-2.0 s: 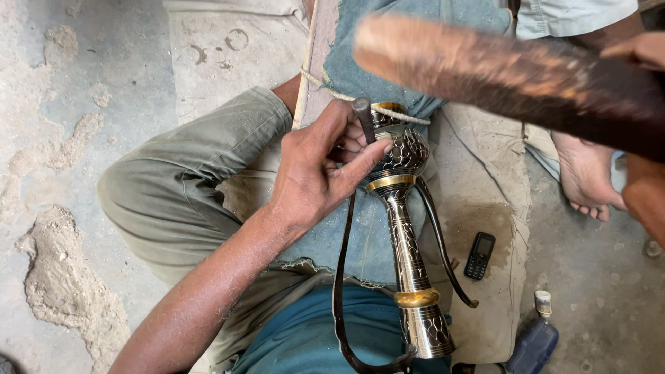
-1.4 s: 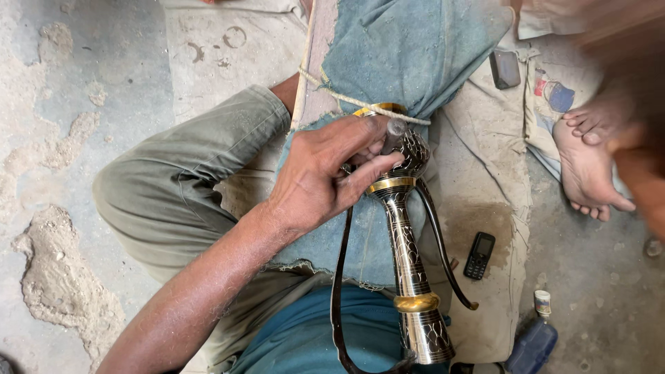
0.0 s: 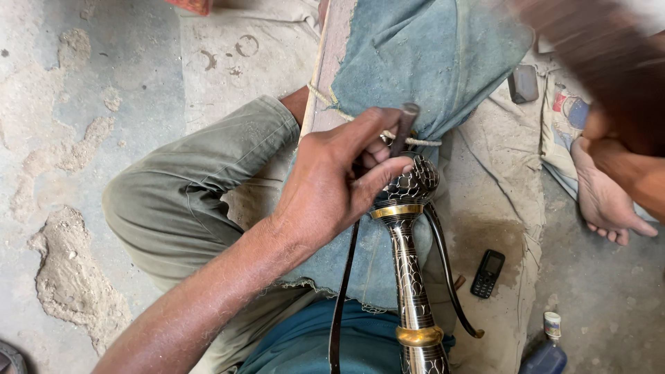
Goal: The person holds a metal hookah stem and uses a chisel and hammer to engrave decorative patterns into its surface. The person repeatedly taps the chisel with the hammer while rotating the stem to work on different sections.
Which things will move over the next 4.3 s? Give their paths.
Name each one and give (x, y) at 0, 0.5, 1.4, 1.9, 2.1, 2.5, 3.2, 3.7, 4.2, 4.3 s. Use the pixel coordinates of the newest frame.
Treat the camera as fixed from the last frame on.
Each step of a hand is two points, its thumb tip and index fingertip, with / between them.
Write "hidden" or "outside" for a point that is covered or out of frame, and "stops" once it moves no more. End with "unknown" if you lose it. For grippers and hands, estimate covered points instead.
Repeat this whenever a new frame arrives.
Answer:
small steel chisel: (403, 131) (445, 163) (453, 198) (444, 203) (442, 186) (424, 145) (390, 120) (383, 100) (412, 105) (416, 117)
wooden mallet stick: (597, 57) (632, 254) (570, 253) (562, 244) (566, 220) (623, 266) (573, 64) (540, 40) (561, 52) (557, 80)
left hand: (406, 172)/(401, 126) (423, 191)/(443, 150) (422, 208)/(478, 185) (431, 188)/(474, 188) (413, 198)/(465, 167) (410, 177)/(432, 123) (401, 150)/(391, 112) (396, 133)/(375, 103) (413, 144)/(409, 103) (416, 148)/(414, 110)
right hand: (594, 208)/(606, 218) (595, 236)/(604, 240) (556, 262)/(590, 262) (568, 257)/(588, 263) (567, 254)/(591, 251) (585, 240)/(606, 240) (591, 227)/(604, 225) (616, 199)/(625, 198) (611, 203)/(619, 205) (610, 204)/(619, 206)

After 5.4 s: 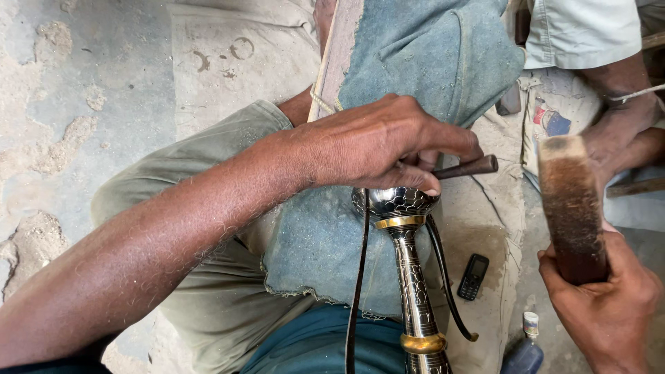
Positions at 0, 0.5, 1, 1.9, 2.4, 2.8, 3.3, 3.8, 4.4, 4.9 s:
small steel chisel: (462, 169) (451, 191) (441, 154) (402, 136) (407, 148) (404, 121) (394, 115) (415, 115) (456, 139) (471, 182)
wooden mallet stick: (574, 210) (564, 239) (570, 175) (584, 49) (540, 125) (623, 197) (517, 61) (541, 98) (649, 227) (556, 241)
left hand: (440, 195)/(471, 154) (425, 204)/(471, 179) (430, 180)/(455, 131) (408, 164)/(399, 127) (414, 170)/(409, 132) (415, 149)/(398, 121) (406, 139)/(388, 115) (419, 152)/(409, 122) (457, 165)/(467, 110) (443, 200)/(492, 168)
right hand: (546, 258)/(568, 248) (572, 263)/(594, 249) (566, 241)/(572, 239) (566, 213)/(575, 206) (552, 226)/(565, 218) (559, 228)/(574, 217) (582, 210)/(597, 196) (583, 185)/(597, 167) (566, 240)/(583, 221) (525, 299)/(547, 271)

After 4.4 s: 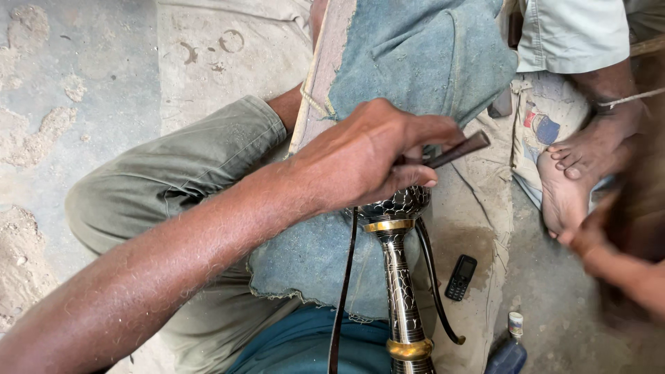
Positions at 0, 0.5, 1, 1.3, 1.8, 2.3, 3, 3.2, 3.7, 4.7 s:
small steel chisel: (454, 153) (467, 196) (453, 218) (466, 169) (467, 182) (467, 166) (445, 139) (418, 126) (386, 132) (365, 121)
wooden mallet stick: (634, 239) (544, 251) (518, 268) (587, 298) (606, 254) (584, 239) (624, 227) (546, 181) (610, 252) (525, 6)
left hand: (455, 181)/(467, 123) (438, 213)/(489, 182) (439, 213)/(489, 213) (437, 195)/(484, 152) (436, 201)/(484, 165) (439, 194)/(479, 149) (429, 174)/(446, 125) (417, 154)/(428, 115) (389, 161)/(380, 140) (378, 147)/(363, 128)
right hand: (554, 249)/(571, 231) (512, 306)/(534, 280) (481, 290)/(507, 278) (546, 297)/(584, 276) (602, 284)/(570, 273) (538, 285)/(558, 272) (564, 244)/(573, 222) (538, 265)/(554, 238) (560, 268)/(562, 259) (565, 67)/(561, 7)

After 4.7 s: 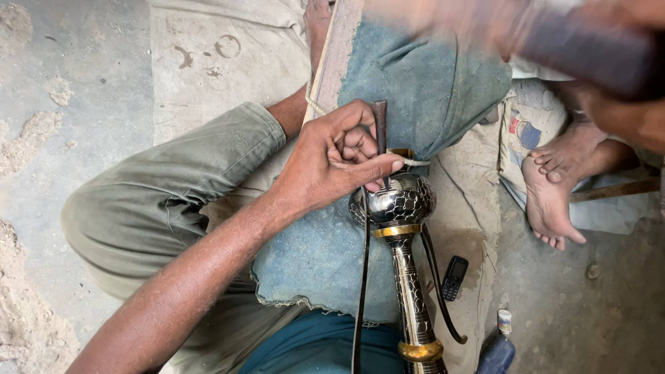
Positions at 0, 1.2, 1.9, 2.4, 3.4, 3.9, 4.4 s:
small steel chisel: (381, 138) (399, 148) (385, 143) (368, 142) (433, 143) (438, 153) (409, 142)
wooden mallet stick: (525, 36) (567, 95) (588, 42) (487, 68) (649, 197) (640, 174) (516, 183)
left hand: (394, 163)/(378, 145) (401, 179)/(413, 146) (395, 174)/(387, 153) (386, 175)/(366, 163) (425, 178)/(442, 128) (427, 186)/(441, 144) (419, 171)/(403, 144)
right hand: (561, 92)/(557, 39) (588, 194)/(579, 144) (590, 122)/(558, 85) (534, 103)/(523, 45) (564, 184)/(557, 129) (571, 223)/(572, 173) (533, 245)/(549, 198)

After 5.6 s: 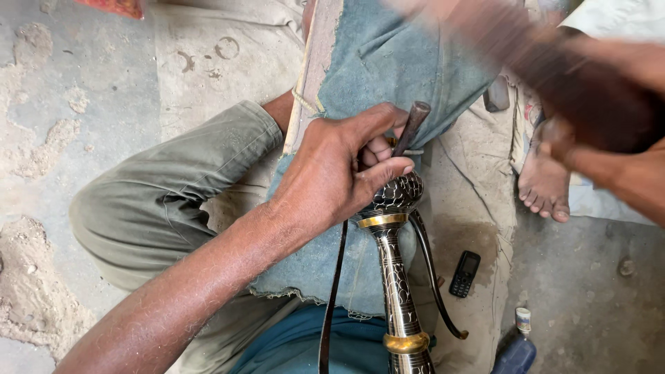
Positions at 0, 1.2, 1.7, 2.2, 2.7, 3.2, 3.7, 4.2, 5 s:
small steel chisel: (409, 131) (464, 181) (467, 167) (459, 164) (400, 115) (419, 122) (467, 164) (434, 117) (381, 128)
wooden mallet stick: (540, 62) (551, 238) (551, 228) (539, 237) (622, 162) (588, 69) (590, 247) (576, 241) (509, 86)
left hand: (411, 168)/(407, 130) (433, 198)/(485, 168) (434, 191)/(477, 160) (441, 179)/(472, 147) (408, 143)/(391, 122) (417, 160)/(420, 116) (439, 185)/(480, 144) (432, 155)/(439, 116) (396, 160)/(375, 132)
right hand: (550, 154)/(547, 91) (498, 289)/(522, 272) (533, 280)/(550, 265) (504, 297)/(517, 276) (520, 254)/(530, 223) (531, 234)/(540, 207) (530, 253)/(544, 244) (497, 261)/(530, 237) (540, 152)/(539, 101)

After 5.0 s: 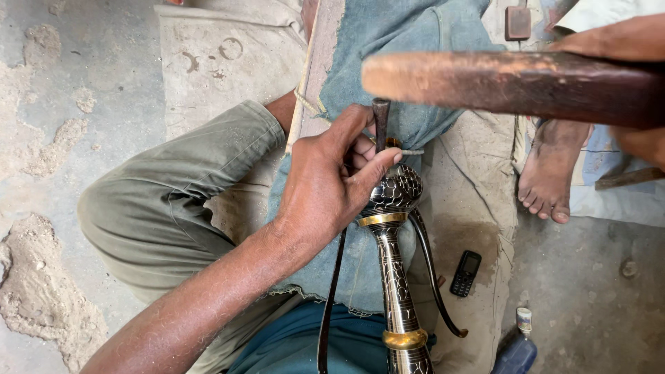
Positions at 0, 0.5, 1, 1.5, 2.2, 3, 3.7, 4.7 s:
small steel chisel: (381, 128) (386, 129) (235, 164) (263, 231) (453, 162) (440, 161) (436, 168) (474, 173)
wooden mallet stick: (514, 85) (524, 49) (458, 183) (468, 204) (542, 228) (559, 266) (564, 250) (477, 192)
engraved black and gold metal hookah stem: (393, 272) (393, 272) (393, 272) (393, 272) (397, 273) (399, 270) (396, 269) (407, 267)
left hand: (397, 159)/(375, 133) (400, 161)/(381, 131) (262, 180)/(237, 173) (284, 248)/(273, 235) (447, 192)/(443, 168) (444, 190)/(427, 167) (440, 194)/(424, 176) (468, 198)/(481, 165)
right hand: (549, 151)/(546, 99) (535, 128)/(518, 69) (479, 239)/(480, 187) (458, 251)/(479, 211) (510, 256)/(522, 228) (515, 255)/(535, 248) (515, 234)/(529, 229) (493, 247)/(505, 232)

